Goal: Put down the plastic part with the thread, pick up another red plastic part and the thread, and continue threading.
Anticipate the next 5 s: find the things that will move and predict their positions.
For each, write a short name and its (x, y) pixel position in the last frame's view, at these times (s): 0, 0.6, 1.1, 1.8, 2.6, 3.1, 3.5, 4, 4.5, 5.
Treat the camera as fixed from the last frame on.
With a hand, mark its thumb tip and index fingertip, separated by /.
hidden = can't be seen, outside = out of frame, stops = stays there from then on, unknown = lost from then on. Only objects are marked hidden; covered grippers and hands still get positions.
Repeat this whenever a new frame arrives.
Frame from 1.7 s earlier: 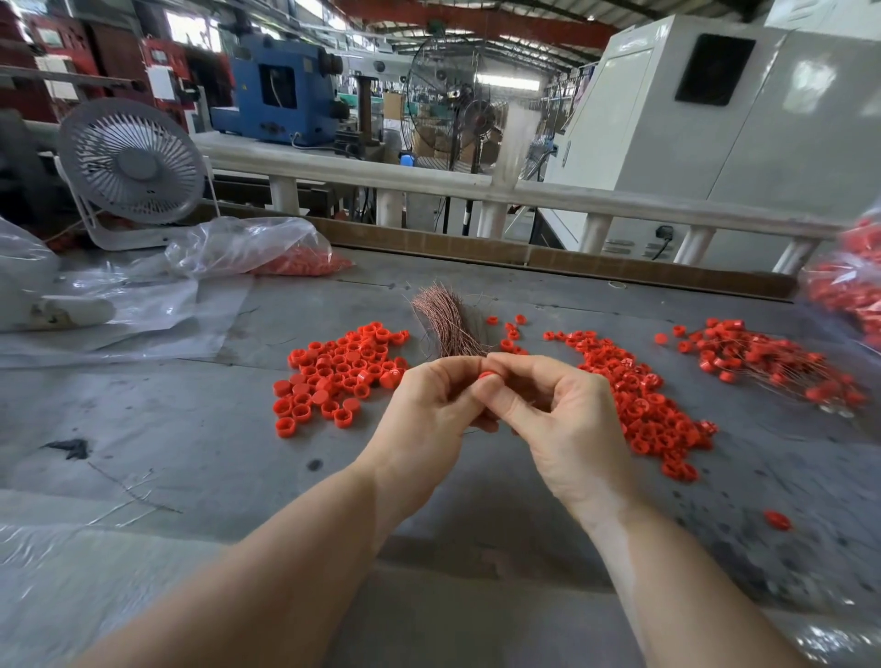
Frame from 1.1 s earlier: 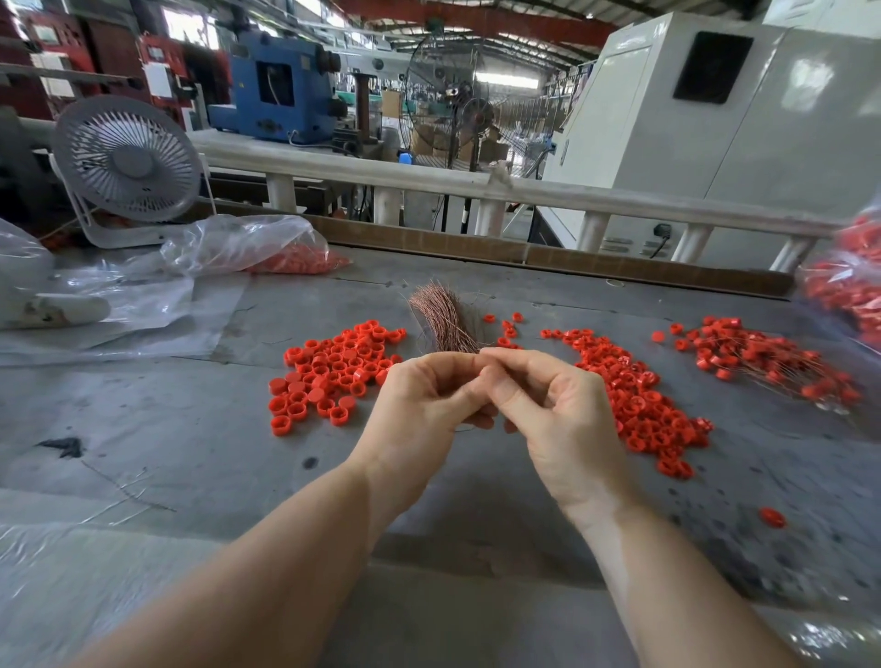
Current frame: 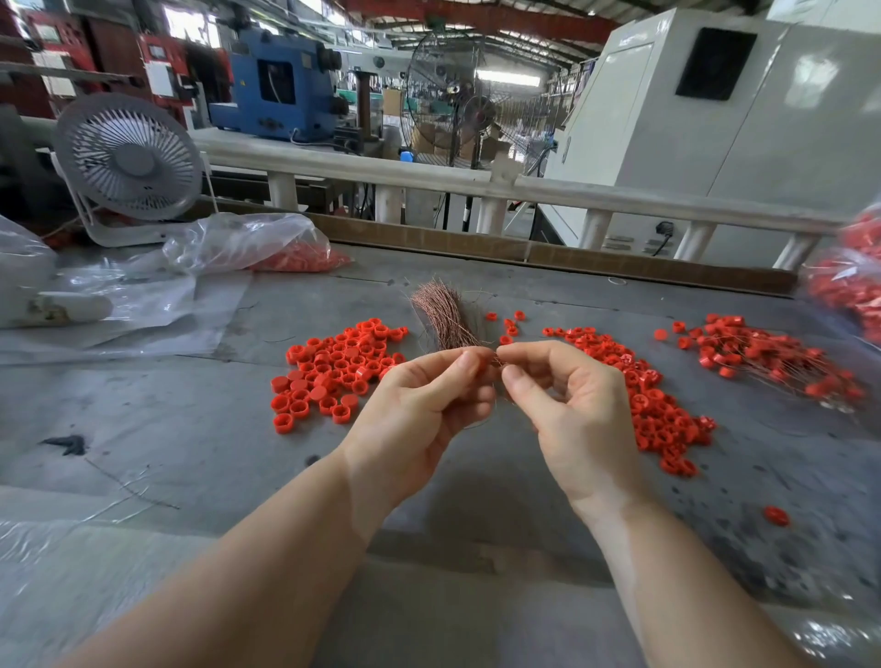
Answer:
red plastic cap with attached thread: (482, 366) (488, 363) (493, 361) (500, 359) (505, 368) (504, 370) (502, 371) (501, 370) (490, 363) hidden
left hand: (478, 359)/(501, 358) (491, 368)/(509, 371) (494, 363)/(502, 389) (489, 366)/(512, 371) (487, 384)/(512, 387) (516, 370)/(512, 368) (512, 389)/(489, 341) (511, 389)/(480, 359) (492, 374)/(506, 356) (494, 372)/(513, 366)
right hand: (499, 366)/(491, 355) (497, 370)/(488, 359) (476, 387)/(474, 368) (485, 368)/(488, 350) (495, 366)/(503, 381) (485, 380)/(489, 361) (497, 387)/(498, 364) (494, 385)/(498, 365) (505, 360)/(492, 348) (504, 365)/(489, 353)

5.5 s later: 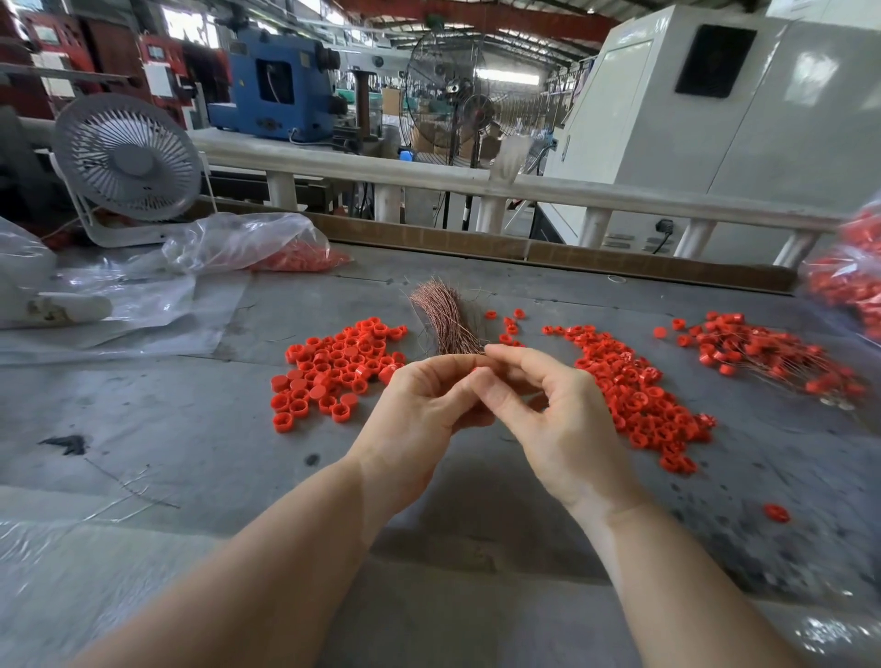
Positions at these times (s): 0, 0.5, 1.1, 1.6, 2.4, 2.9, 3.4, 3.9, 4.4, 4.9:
left hand: (497, 372)/(525, 369) (496, 378)/(515, 375) (488, 388)/(508, 379) (499, 393)/(505, 392) (490, 356)/(506, 389) (486, 372)/(517, 371) (488, 373)/(516, 375) (488, 374)/(526, 387) (491, 366)/(527, 405) (483, 356)/(518, 401)
right hand: (467, 373)/(474, 347) (469, 382)/(465, 365) (466, 384)/(464, 361) (472, 376)/(465, 367) (467, 384)/(468, 363) (488, 369)/(488, 346) (484, 373)/(486, 349) (479, 378)/(477, 352) (478, 372)/(479, 381) (478, 370)/(478, 377)

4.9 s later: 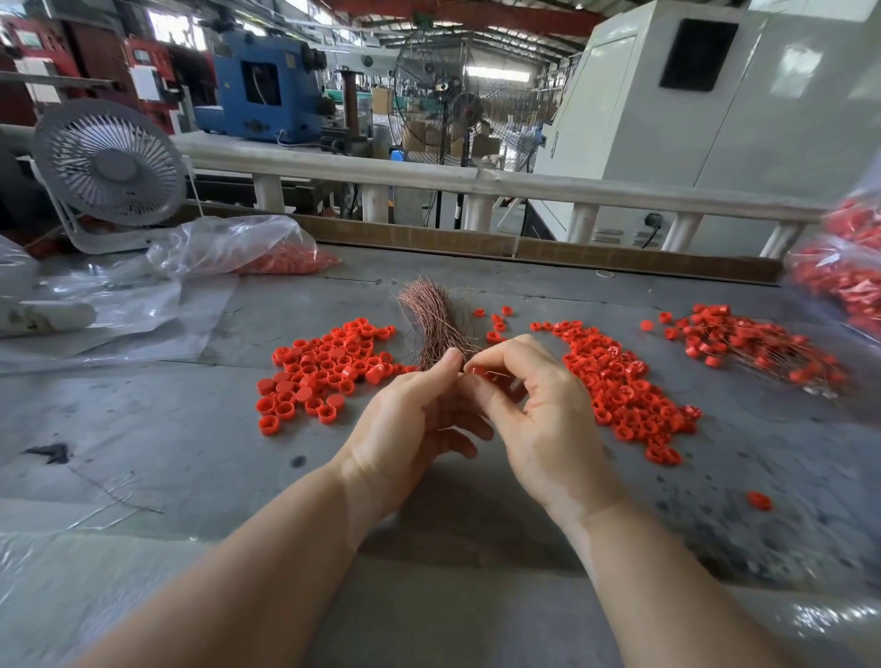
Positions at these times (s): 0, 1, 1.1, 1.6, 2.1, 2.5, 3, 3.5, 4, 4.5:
red plastic cap with attached thread: (478, 372) (478, 359) (478, 357) (480, 355) (476, 354) (475, 361) (474, 363) (475, 362) hidden hidden
left hand: (465, 354)/(502, 398) (470, 368)/(499, 354) (472, 365)/(498, 346) (479, 369)/(493, 349) (471, 358)/(494, 369) (467, 353)/(494, 386) (467, 349)/(497, 389) (466, 368)/(491, 388) (475, 369)/(486, 383) (489, 387)/(508, 388)
right hand: (461, 368)/(462, 375) (476, 371)/(475, 338) (478, 371)/(477, 341) (477, 358)/(481, 347) (481, 355)/(482, 343) (481, 354)/(471, 350) (480, 353)/(472, 357) (482, 357)/(469, 354) (473, 370)/(461, 360) (454, 388)/(440, 373)

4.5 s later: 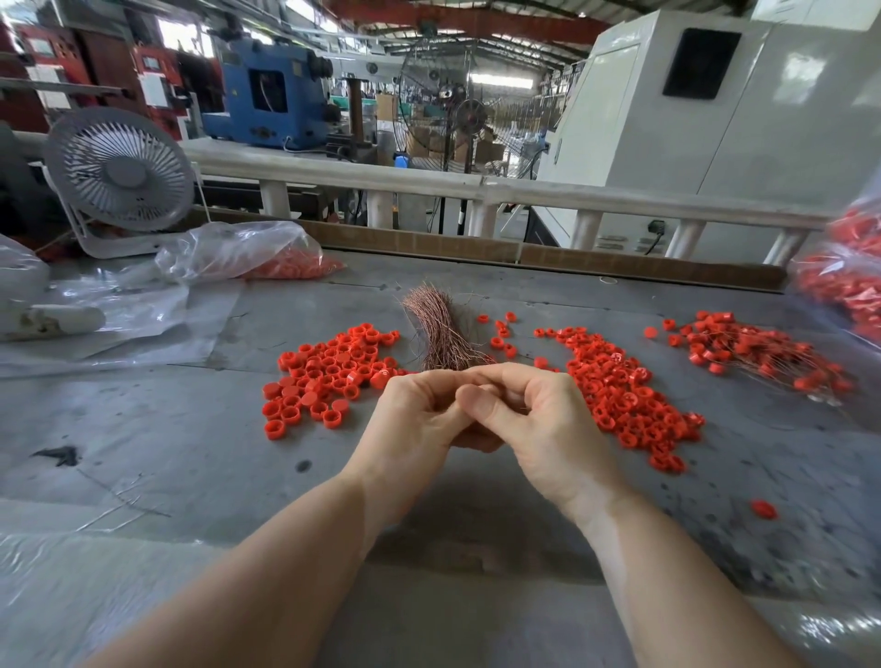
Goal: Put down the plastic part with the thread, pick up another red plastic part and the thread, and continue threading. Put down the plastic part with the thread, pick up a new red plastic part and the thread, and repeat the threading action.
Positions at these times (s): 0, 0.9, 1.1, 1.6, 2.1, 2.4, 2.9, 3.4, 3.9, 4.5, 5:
red plastic cap with attached thread: hidden hidden hidden (482, 370) (471, 372) (464, 373) (453, 366) (597, 342) (652, 379) (731, 432) (731, 432)
left hand: (493, 393)/(512, 394) (488, 387)/(505, 400) (484, 369)/(505, 392) (466, 357)/(512, 398) (485, 371)/(510, 402) (463, 360)/(478, 395) (444, 352)/(464, 386) (453, 361)/(476, 392) (462, 368)/(479, 398) (389, 367)/(401, 351) (383, 397)/(398, 360)
right hand: (458, 394)/(444, 379) (454, 388)/(443, 382) (467, 372)/(456, 351) (487, 358)/(477, 360) (481, 361)/(473, 365) (477, 373)/(473, 383) (493, 379)/(491, 381) (643, 362)/(641, 341) (671, 376)/(681, 363) (563, 372)/(545, 361) (506, 415)/(454, 391)

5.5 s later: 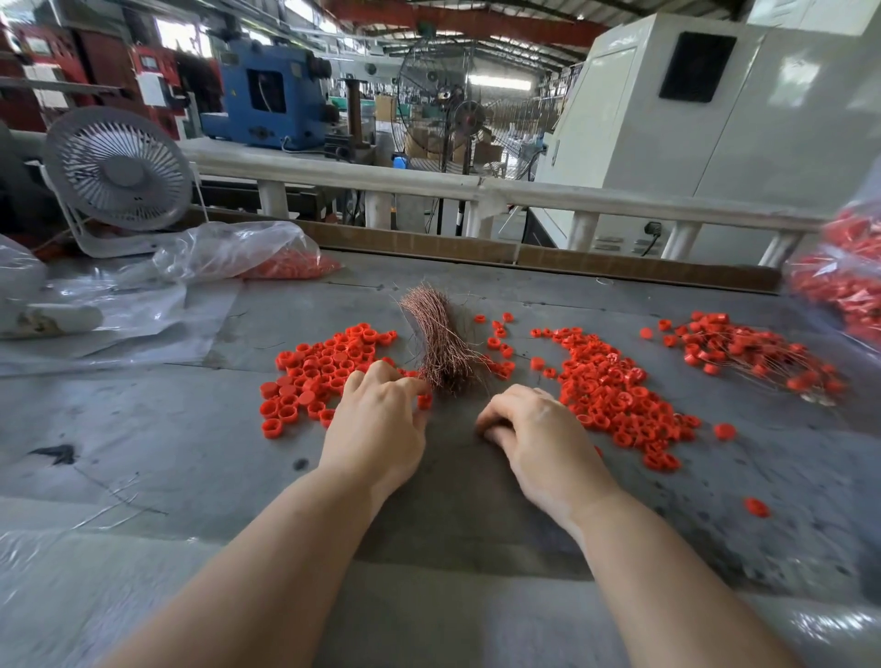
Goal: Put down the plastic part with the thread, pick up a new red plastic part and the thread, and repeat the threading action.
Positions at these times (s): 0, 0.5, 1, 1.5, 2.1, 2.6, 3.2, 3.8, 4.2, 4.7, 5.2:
red plastic cap: (424, 401) (441, 398) (454, 389) (491, 409) (484, 407) (468, 395) (473, 377) (479, 392) (475, 375) (465, 425) (483, 424)
thin copper-colored thread: hidden hidden (506, 367) (507, 360) (505, 363) (537, 355) (521, 366) (506, 377) (548, 365) (551, 368) (493, 392)
left hand: (425, 390)/(431, 361) (447, 395)/(444, 384) (455, 390)/(462, 373) (492, 411)/(502, 402) (490, 407)/(498, 396) (471, 392)/(477, 380) (470, 381)/(477, 370) (481, 395)/(496, 378) (470, 380)/(484, 367) (477, 420)/(478, 397) (476, 384)/(483, 366)
right hand: (487, 423)/(473, 426) (508, 411)/(470, 385) (527, 363)/(517, 362) (533, 345)/(509, 346) (538, 341)/(520, 336) (584, 333)/(568, 319) (610, 337)/(597, 322) (488, 379)/(485, 377) (485, 381)/(487, 390) (489, 382)/(494, 397) (479, 399)/(480, 411)

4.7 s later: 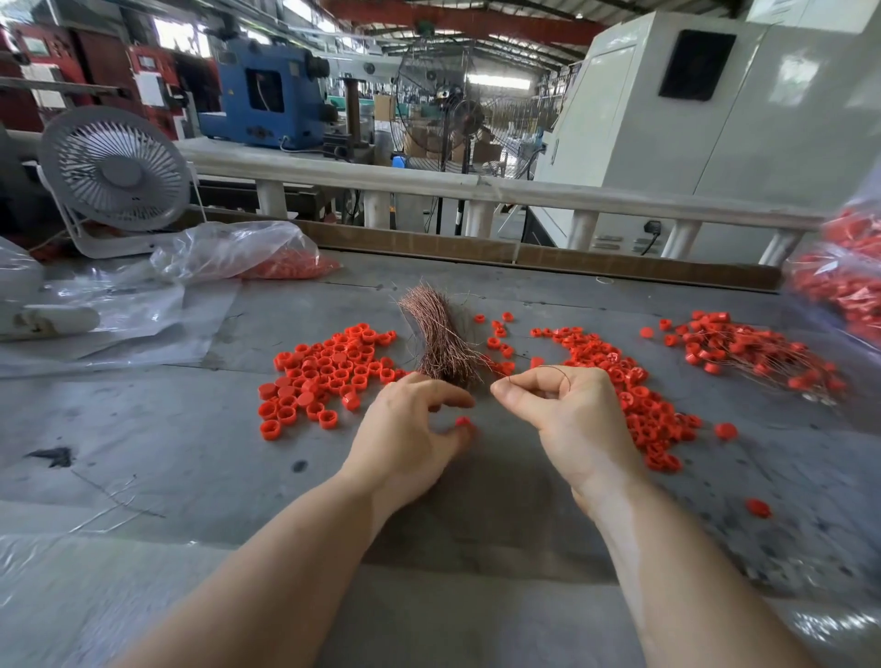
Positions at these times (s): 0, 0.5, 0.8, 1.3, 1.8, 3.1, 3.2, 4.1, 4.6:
red plastic cap: (464, 426) (482, 425) stops
thin copper-colored thread: (551, 368) (493, 392) (488, 391) (486, 365) (499, 361) (551, 414) (550, 407) (515, 396) (506, 393)
left hand: (476, 420)/(478, 397) (475, 385)/(482, 367) (479, 391)/(486, 375) (416, 345)/(423, 349) (431, 352)/(437, 360) (463, 381)/(469, 382) (462, 378)/(469, 378) (460, 381)/(467, 376) (458, 378)/(461, 381)
right hand: (488, 383)/(493, 397) (478, 399)/(480, 412) (478, 398)/(482, 413) (494, 375)/(497, 356) (606, 329)/(592, 337) (468, 399)/(467, 403) stops

